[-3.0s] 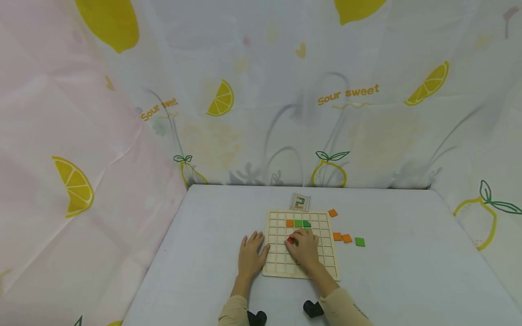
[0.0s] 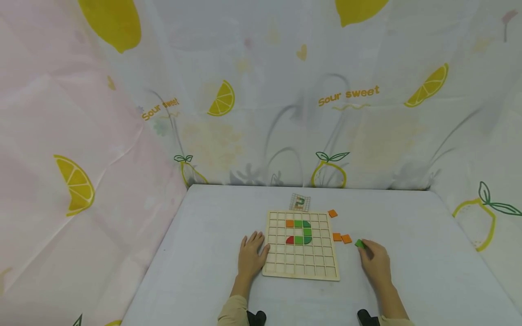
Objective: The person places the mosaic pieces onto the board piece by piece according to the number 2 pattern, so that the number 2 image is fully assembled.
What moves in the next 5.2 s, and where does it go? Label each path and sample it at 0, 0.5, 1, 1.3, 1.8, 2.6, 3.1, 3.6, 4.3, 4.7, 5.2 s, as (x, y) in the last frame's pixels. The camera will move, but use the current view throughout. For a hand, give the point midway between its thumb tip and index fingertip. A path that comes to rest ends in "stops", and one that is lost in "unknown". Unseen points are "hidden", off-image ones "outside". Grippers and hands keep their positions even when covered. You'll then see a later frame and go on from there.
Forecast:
green square mosaic tile: (360, 244) (359, 247) (361, 249) (360, 248) (352, 253) (351, 252) (332, 241) (301, 240) (285, 244) (283, 246) (281, 245)
right hand: (358, 246) (358, 250) (359, 253) (360, 251) (360, 249) (350, 255) (331, 244) (299, 242) (283, 246) (280, 247) (276, 247)

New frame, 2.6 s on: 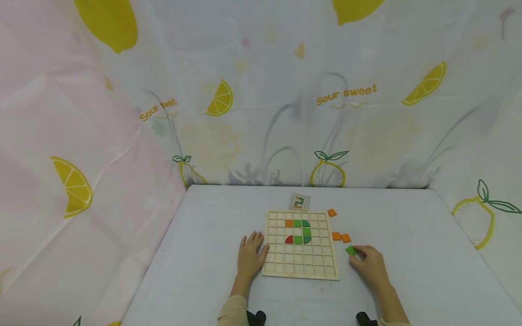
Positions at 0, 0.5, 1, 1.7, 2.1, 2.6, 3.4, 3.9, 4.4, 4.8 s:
green square mosaic tile: (351, 251) (332, 240) (301, 239) (285, 244) (282, 246) (280, 245) (280, 244) (288, 246) stops
right hand: (350, 254) (330, 244) (298, 241) (282, 246) (279, 247) (275, 247) (275, 246) (282, 248) stops

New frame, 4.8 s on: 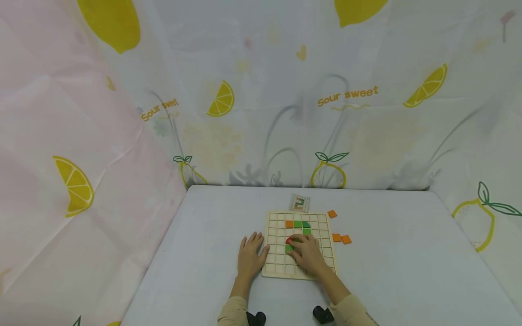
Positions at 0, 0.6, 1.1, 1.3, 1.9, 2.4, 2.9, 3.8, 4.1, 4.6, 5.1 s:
orange square mosaic tile: (346, 239) (346, 239) (346, 239) (346, 239) (346, 239) (348, 240) (344, 243) (293, 257) (290, 259) stops
right hand: (284, 248) (288, 246) (300, 246) (305, 244) (341, 239) (344, 241) (338, 245) (288, 260) (285, 261) (281, 261) (281, 262)

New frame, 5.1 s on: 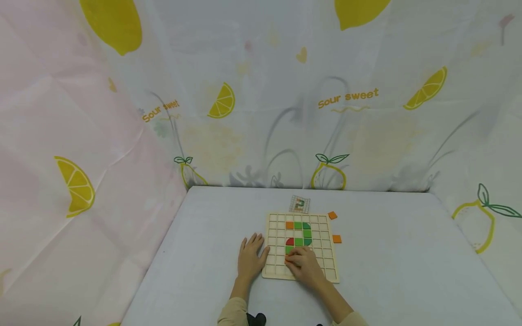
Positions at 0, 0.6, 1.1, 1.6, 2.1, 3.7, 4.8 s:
orange square mosaic tile: (337, 239) (337, 239) (337, 239) (337, 239) (337, 239) (340, 244) (287, 266)
right hand: (281, 263) (279, 261) (282, 261) (282, 260) (298, 249) (336, 245) (283, 268)

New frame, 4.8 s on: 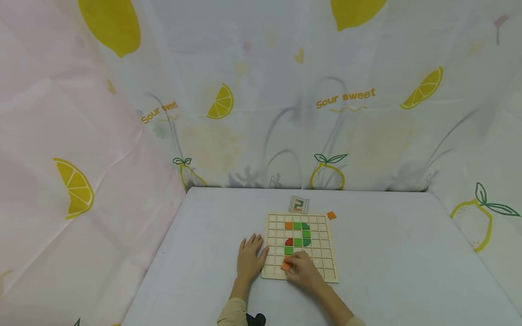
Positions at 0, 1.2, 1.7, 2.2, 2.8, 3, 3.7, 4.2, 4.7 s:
orange square mosaic tile: (285, 266) (286, 271) (286, 270) (286, 271) (300, 262) stops
right hand: (282, 268) (281, 273) (280, 273) (280, 274) (295, 265) (294, 264) (286, 264) (283, 263) (282, 263)

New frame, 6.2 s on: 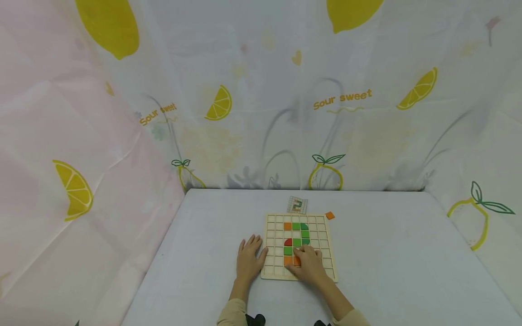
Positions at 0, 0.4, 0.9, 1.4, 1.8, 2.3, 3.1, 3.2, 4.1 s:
orange square mosaic tile: (329, 216) (329, 216) (329, 216) (329, 216) (329, 216) (329, 216) (331, 219) (331, 220) (325, 237)
right hand: (286, 259) (284, 259) (285, 260) (290, 261) (295, 260) (328, 228) (327, 220) (328, 222) (323, 239)

